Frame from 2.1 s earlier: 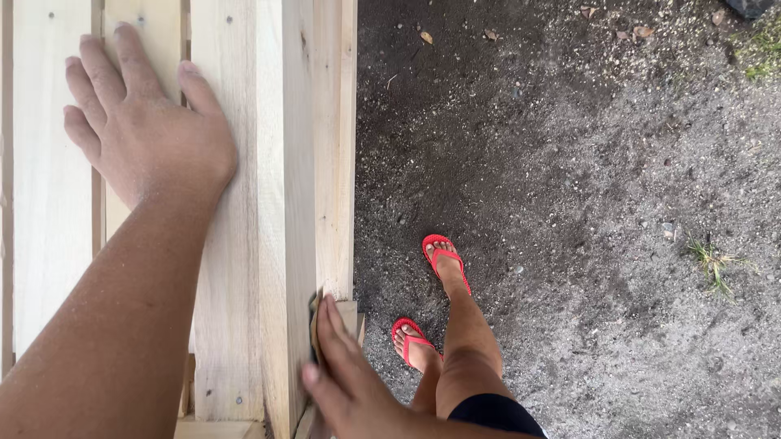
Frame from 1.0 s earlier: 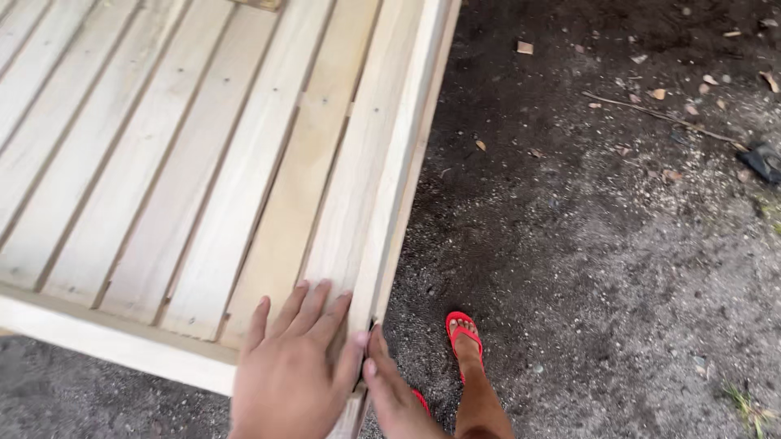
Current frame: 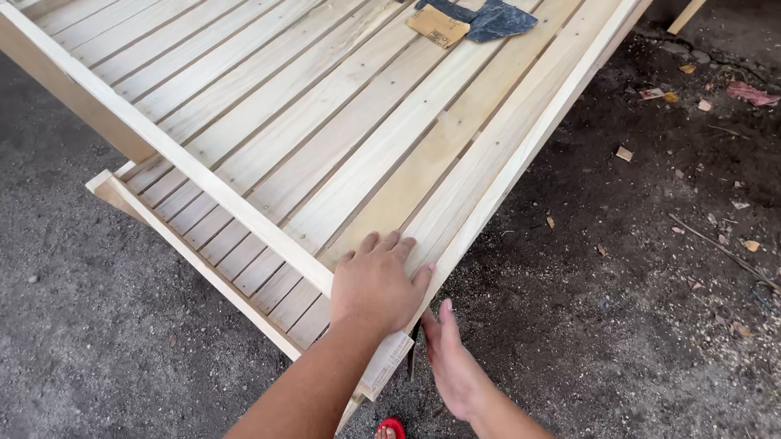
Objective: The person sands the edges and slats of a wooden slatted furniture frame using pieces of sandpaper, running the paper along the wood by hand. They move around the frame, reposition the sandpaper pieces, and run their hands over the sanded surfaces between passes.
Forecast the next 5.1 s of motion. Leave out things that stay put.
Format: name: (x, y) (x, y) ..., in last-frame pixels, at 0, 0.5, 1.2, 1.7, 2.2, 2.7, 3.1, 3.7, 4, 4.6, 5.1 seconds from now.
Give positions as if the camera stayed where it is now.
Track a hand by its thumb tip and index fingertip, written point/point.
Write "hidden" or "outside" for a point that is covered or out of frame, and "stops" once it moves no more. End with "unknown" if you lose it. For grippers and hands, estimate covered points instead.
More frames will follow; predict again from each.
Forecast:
folded black and tan sandpaper: (412, 351) (417, 332) (417, 340) (419, 326) (408, 344) (405, 331) (412, 325) (411, 322) (406, 325) (423, 314) (437, 307)
right hand: (448, 298)/(417, 306) (451, 294)/(413, 298) (450, 294)/(406, 301) (444, 314)/(421, 304) (426, 323)/(402, 312) (425, 312)/(412, 304) (428, 319)/(418, 308) (408, 333)/(421, 305) (407, 334)/(415, 308) (438, 285)/(429, 271) (422, 306)/(429, 292)

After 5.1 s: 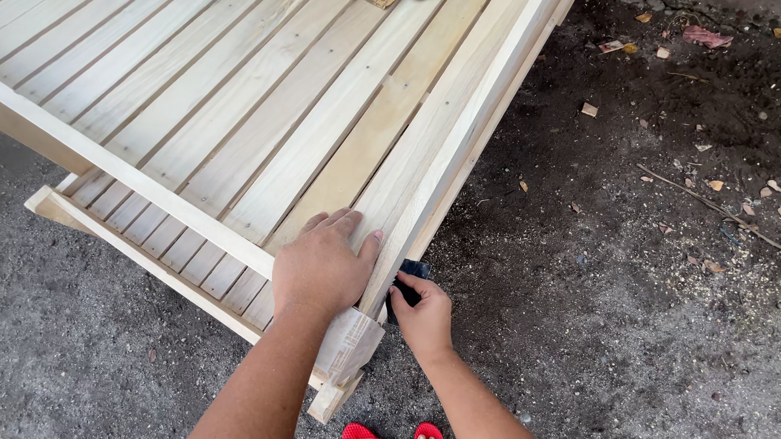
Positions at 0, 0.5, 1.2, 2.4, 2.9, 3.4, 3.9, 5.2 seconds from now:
folded black and tan sandpaper: (408, 285) (408, 285) (413, 270) (416, 276) (410, 276) (410, 274) (428, 292) (408, 285)
right hand: (392, 287)/(398, 271) (394, 289)/(397, 282) (400, 277)/(401, 270) (411, 285)/(410, 275) (396, 285)/(397, 280) (396, 283)/(402, 284) (415, 297)/(421, 297) (395, 293)/(399, 290)

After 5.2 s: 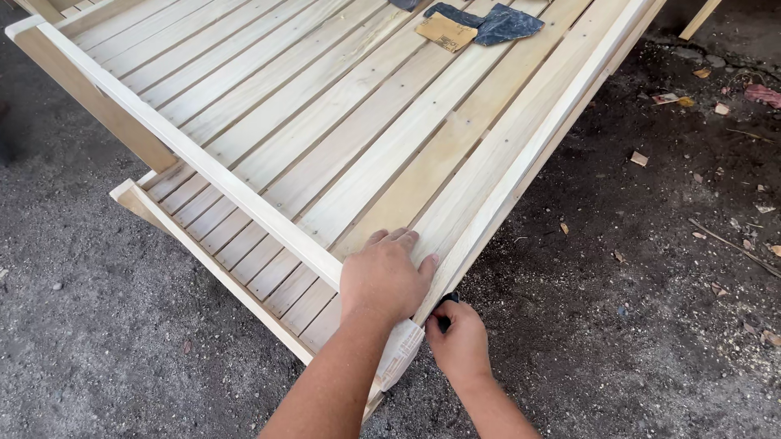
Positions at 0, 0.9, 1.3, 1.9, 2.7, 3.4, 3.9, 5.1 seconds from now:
folded black and tan sandpaper: (444, 312) (446, 321) (440, 319) (441, 326) (415, 333) (414, 333) (421, 321) (419, 317)
left hand: (432, 259)/(411, 237) (427, 257)/(409, 235) (424, 258)/(405, 235) (424, 259)/(404, 235) (423, 261)/(403, 236) (424, 261)/(404, 236) (423, 261)/(403, 237) (415, 261)/(395, 236)
right hand: (431, 318)/(435, 316) (433, 330)/(438, 316) (422, 324)/(426, 315) (426, 335)/(434, 336) (427, 329)/(429, 315) (428, 333)/(433, 312) (420, 329)/(424, 316) (420, 310)/(430, 304)

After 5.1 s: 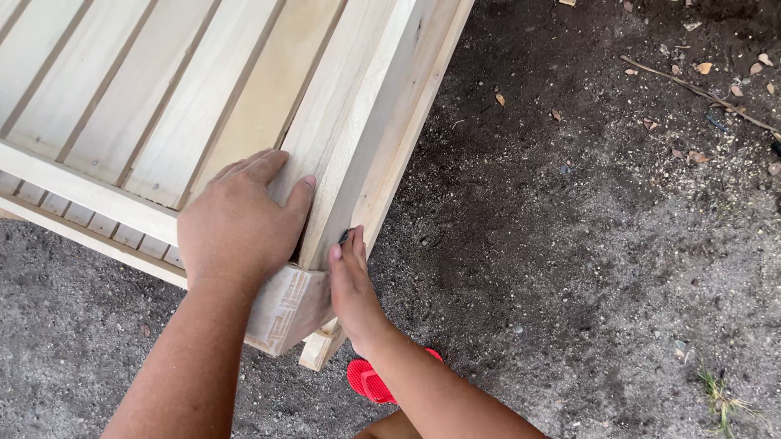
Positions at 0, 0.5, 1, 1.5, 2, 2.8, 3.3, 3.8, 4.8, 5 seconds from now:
folded black and tan sandpaper: (344, 239) (344, 238) (329, 272) (339, 248) (391, 104) (362, 194) (385, 110) outside (385, 136) (411, 67)
left hand: (305, 181)/(278, 158) (307, 182)/(280, 158) (303, 181)/(280, 162) (306, 172)/(289, 158) (322, 179)/(299, 166) (327, 191)/(307, 163) (346, 120)/(326, 76) (352, 98)/(326, 53) (355, 62)/(328, 18) (357, 67)/(327, 22)
right hand: (338, 233)/(357, 221) (330, 253)/(347, 240) (338, 255)/(336, 230) (348, 240)/(351, 209) (377, 120)/(402, 83) (355, 209)/(375, 165) (383, 106)/(426, 47) outside (367, 145)/(420, 106) (395, 62)/(448, 30)

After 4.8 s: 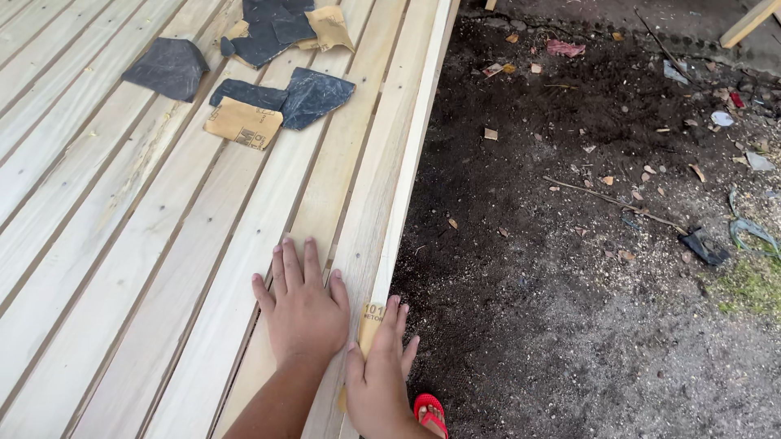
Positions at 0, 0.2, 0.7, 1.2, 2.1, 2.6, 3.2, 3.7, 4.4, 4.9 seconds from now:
folded black and tan sandpaper: (367, 335) (382, 268) (423, 109) (394, 219) (410, 141) (393, 213) (370, 310) (368, 300) (336, 429) (333, 385)
left hand: (333, 275)/(305, 238) (336, 279)/(304, 241) (337, 299)/(307, 257) (334, 279)/(303, 243) (331, 290)/(300, 251) (323, 290)/(292, 250) (315, 291)/(285, 250) (314, 284)/(282, 245) (314, 277)/(282, 239) (308, 280)/(277, 242)
right hand: (351, 347)/(396, 301) (369, 268)/(410, 232) (416, 107)/(446, 81) (382, 220)/(421, 186) (400, 135)/(431, 116) (373, 354)/(381, 318) (381, 287)/(387, 265) (376, 300)/(381, 273) (342, 414)/(354, 377) (344, 381)/(348, 337)

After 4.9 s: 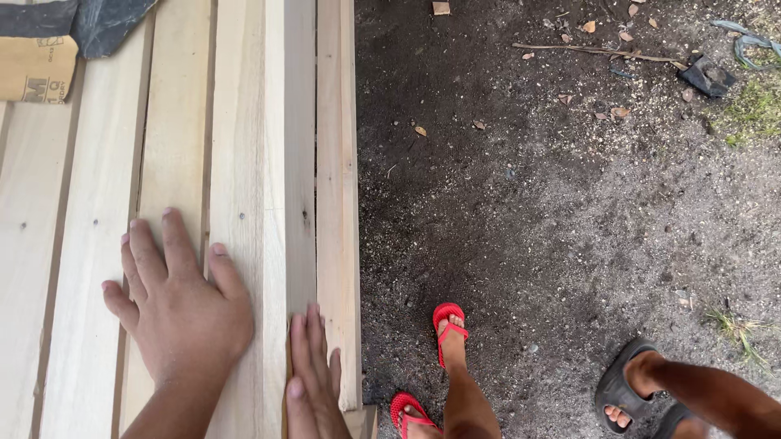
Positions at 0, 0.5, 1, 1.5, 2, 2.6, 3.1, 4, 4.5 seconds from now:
folded black and tan sandpaper: (289, 360) (298, 306) (276, 235) (294, 182) (300, 217) (309, 137) (308, 92) (300, 55) (284, 15)
left hand: (217, 252)/(163, 216) (220, 261)/(166, 225) (228, 185)/(187, 144) (244, 111)/(198, 71) (245, 112)/(199, 76) (243, 102)/(199, 65) (245, 106)/(202, 69) (252, 112)/(206, 75) (254, 120)/(209, 77)
right hand: (295, 355)/(301, 298) (300, 298)/(307, 264) (286, 203)/(297, 179) (294, 163)/(303, 151) (300, 204)/(312, 190) (311, 139)/(317, 125) (314, 111)/(318, 96) (304, 55)/(310, 38) (277, 26)/outside

